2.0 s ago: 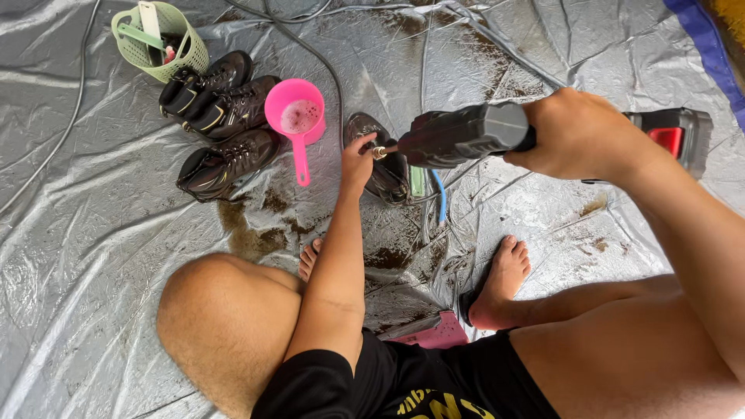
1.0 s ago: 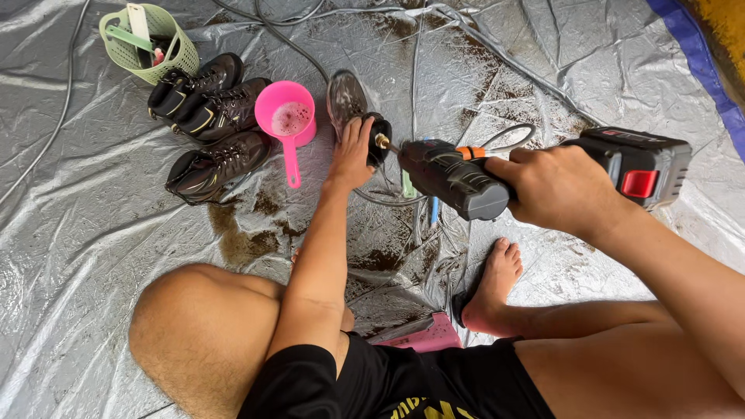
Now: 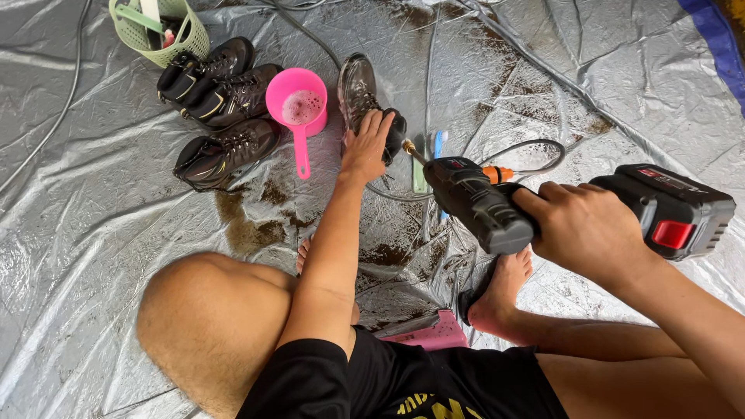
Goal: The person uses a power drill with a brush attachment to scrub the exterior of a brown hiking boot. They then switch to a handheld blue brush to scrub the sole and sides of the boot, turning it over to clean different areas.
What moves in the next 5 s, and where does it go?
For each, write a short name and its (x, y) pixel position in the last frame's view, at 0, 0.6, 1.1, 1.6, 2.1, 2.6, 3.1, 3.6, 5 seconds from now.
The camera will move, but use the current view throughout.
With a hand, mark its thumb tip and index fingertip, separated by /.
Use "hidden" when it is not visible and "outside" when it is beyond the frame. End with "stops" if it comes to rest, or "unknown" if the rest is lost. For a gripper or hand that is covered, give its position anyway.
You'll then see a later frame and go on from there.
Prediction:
black cordless pressure washer gun: (524, 207) (515, 195) (491, 196) (512, 186) (518, 189) (517, 196) (502, 198) (426, 193) (433, 132)
wet brown hiking boot: (367, 105) (369, 105) (366, 104) (359, 104) (361, 104) (357, 105) (354, 105) (366, 102) (347, 50)
left hand: (371, 161)/(392, 114) (372, 163)/(384, 107) (371, 166)/(380, 107) (364, 166)/(371, 109) (358, 166)/(369, 112) (355, 164)/(367, 112) (361, 164)/(369, 114) (369, 162)/(380, 113) (350, 77)/(345, 47)
right hand: (531, 223)/(532, 208) (525, 212)/(514, 188) (508, 225)/(504, 192) (547, 210)/(537, 197) (557, 213)/(544, 197) (561, 222)/(540, 193) (529, 223)/(515, 191) (433, 208)/(432, 188) (432, 161)/(438, 155)

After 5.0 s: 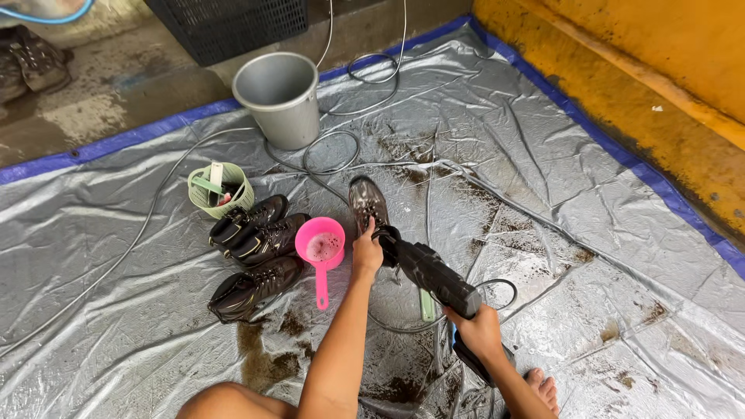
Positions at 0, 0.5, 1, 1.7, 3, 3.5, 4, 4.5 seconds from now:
black cordless pressure washer gun: (445, 285) (465, 283) (477, 287) (479, 287) (462, 293) (463, 311) (469, 313) (463, 321)
wet brown hiking boot: (372, 219) (376, 180) (383, 179) (384, 173) (388, 165) (385, 170) (383, 185) (380, 203)
left hand: (374, 238)/(372, 216) (378, 232)/(379, 194) (380, 240)/(387, 202) (379, 223)/(392, 195) (381, 221)/(386, 183) (379, 221)/(382, 183) (378, 229)/(381, 195) (373, 238)/(377, 209)
right hand: (446, 311)/(451, 305) (460, 310)/(466, 308) (467, 316)/(474, 309) (462, 314)/(468, 307) (475, 320)/(484, 323) (467, 328)/(475, 314) (476, 329)/(481, 316) (473, 333)/(476, 325)

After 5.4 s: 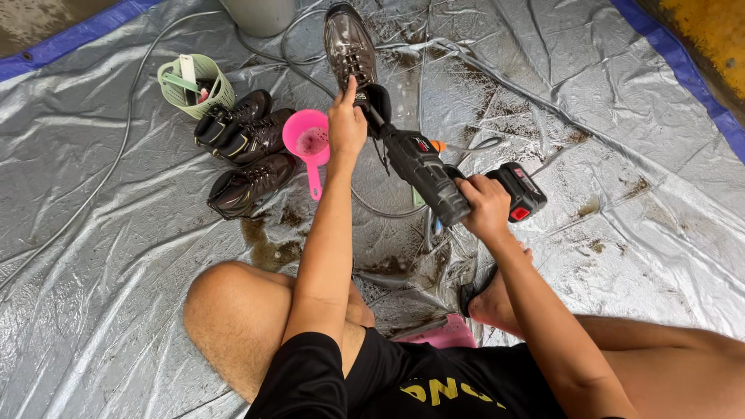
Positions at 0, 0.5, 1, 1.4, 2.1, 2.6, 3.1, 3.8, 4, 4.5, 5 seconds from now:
black cordless pressure washer gun: (442, 179) (443, 178) (451, 166) (461, 162) (458, 154) (453, 167) (460, 166) stops
wet brown hiking boot: (355, 65) (359, 83) (357, 65) (356, 58) (351, 47) (362, 53) (364, 56) (359, 52) (361, 53) (358, 51) (356, 50)
left hand: (351, 109)/(351, 74) (354, 117)/(357, 89) (354, 119)/(355, 78) (352, 119)/(359, 79) (348, 113)/(359, 78) (346, 113)/(362, 75) (353, 110)/(364, 81) (348, 109)/(358, 76) stops
right hand: (455, 189)/(456, 181) (450, 191)/(456, 181) (465, 188)/(470, 193) (455, 187)/(467, 192) (460, 183)/(469, 172) (460, 178)/(467, 169) (469, 176)/(476, 165) (468, 169)/(471, 164) stops

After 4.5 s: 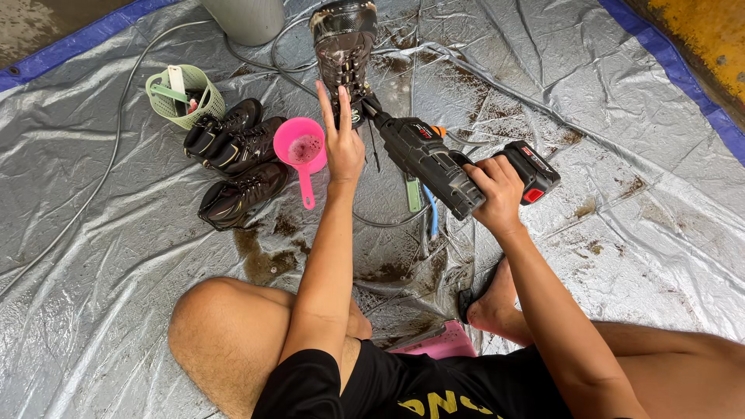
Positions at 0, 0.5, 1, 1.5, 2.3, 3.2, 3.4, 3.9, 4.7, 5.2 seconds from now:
black cordless pressure washer gun: (448, 166) (449, 166) (448, 167) (446, 173) (448, 177) (479, 152) (485, 160) (481, 186) (483, 181) (485, 180)
wet brown hiking boot: (345, 58) (342, 57) (342, 53) (338, 64) (356, 92) (350, 96) (353, 106) (371, 164) stops
left hand: (336, 119)/(344, 82) (336, 117)/(341, 81) (340, 115)/(341, 83) (340, 108)/(333, 73) (350, 113)/(355, 96) (337, 117)/(342, 98) (343, 123)/(350, 109) (375, 160)/(371, 156) (376, 181)/(356, 184) (381, 174)/(355, 183)
right hand: (459, 175)/(464, 170) (462, 175)/(464, 169) (456, 181)/(464, 169) (454, 189)/(465, 176) (458, 187)/(462, 181) (477, 159)/(491, 154) (487, 165)/(494, 161) (486, 197)/(466, 186) (494, 190)/(474, 176) (497, 192)/(476, 175)

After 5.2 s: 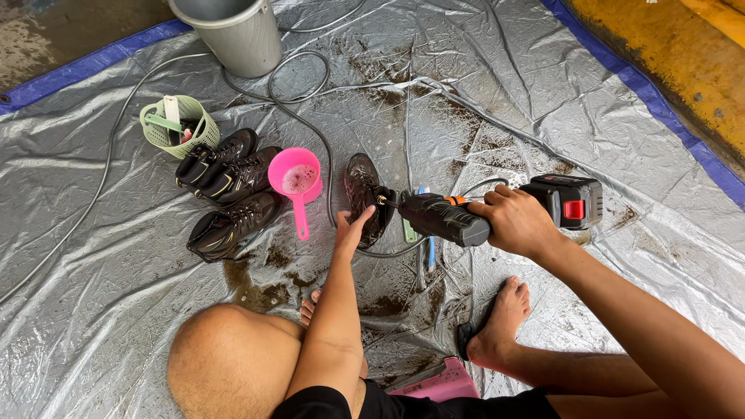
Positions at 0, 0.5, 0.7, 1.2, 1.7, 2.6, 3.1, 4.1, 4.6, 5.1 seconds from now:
black cordless pressure washer gun: (480, 213) (483, 222) (478, 226) (509, 203) (485, 192) (486, 160) (486, 162) (477, 192) (473, 193) (467, 193)
wet brown hiking boot: (367, 198) (376, 196) (373, 196) (373, 169) (352, 150) (344, 106) (325, 102) (378, 213) (369, 213) (365, 215)
left hand: (376, 206)/(349, 214) (402, 213)/(351, 203) (398, 214)/(350, 197) (384, 196)/(344, 155) (361, 170)/(320, 149) (359, 140)/(310, 119) (334, 139)/(292, 119) (365, 195)/(364, 204) (346, 202)/(340, 201) (340, 200)/(339, 186)
right hand: (493, 225)/(471, 209) (495, 233)/(474, 219) (489, 238)/(474, 226) (519, 216)/(505, 203) (490, 202)/(473, 190) (488, 166)/(488, 163) (500, 166)/(495, 157) (487, 204)/(464, 194) (495, 207)/(468, 193) (486, 200)/(471, 191)

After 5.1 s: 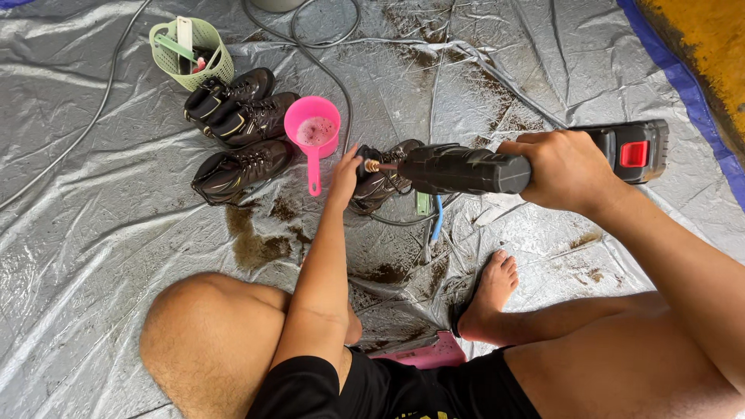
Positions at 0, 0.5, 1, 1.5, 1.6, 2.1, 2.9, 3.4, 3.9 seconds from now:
black cordless pressure washer gun: (506, 166) (515, 158) (525, 180) (524, 186) (527, 187) (539, 170) (541, 158) (533, 166) (560, 157)
wet brown hiking boot: (382, 177) (384, 165) (383, 153) (381, 153) (382, 153) (384, 156) (389, 147) (388, 150) (397, 152)
left hand: (359, 157)/(358, 143) (372, 160)/(363, 156) (368, 152)/(358, 150) (374, 153)/(363, 153) (373, 153)/(363, 152) (374, 158)/(367, 155) (376, 158)/(375, 147) (383, 156)/(376, 147) (386, 164)/(384, 148)
right hand: (525, 177)/(511, 165) (540, 172)/(521, 154) (536, 207)/(541, 195) (540, 203)/(540, 193) (536, 210)/(559, 199) (554, 182)/(550, 173) (559, 170)/(558, 171) (531, 180)/(516, 160) (561, 161)/(581, 166)

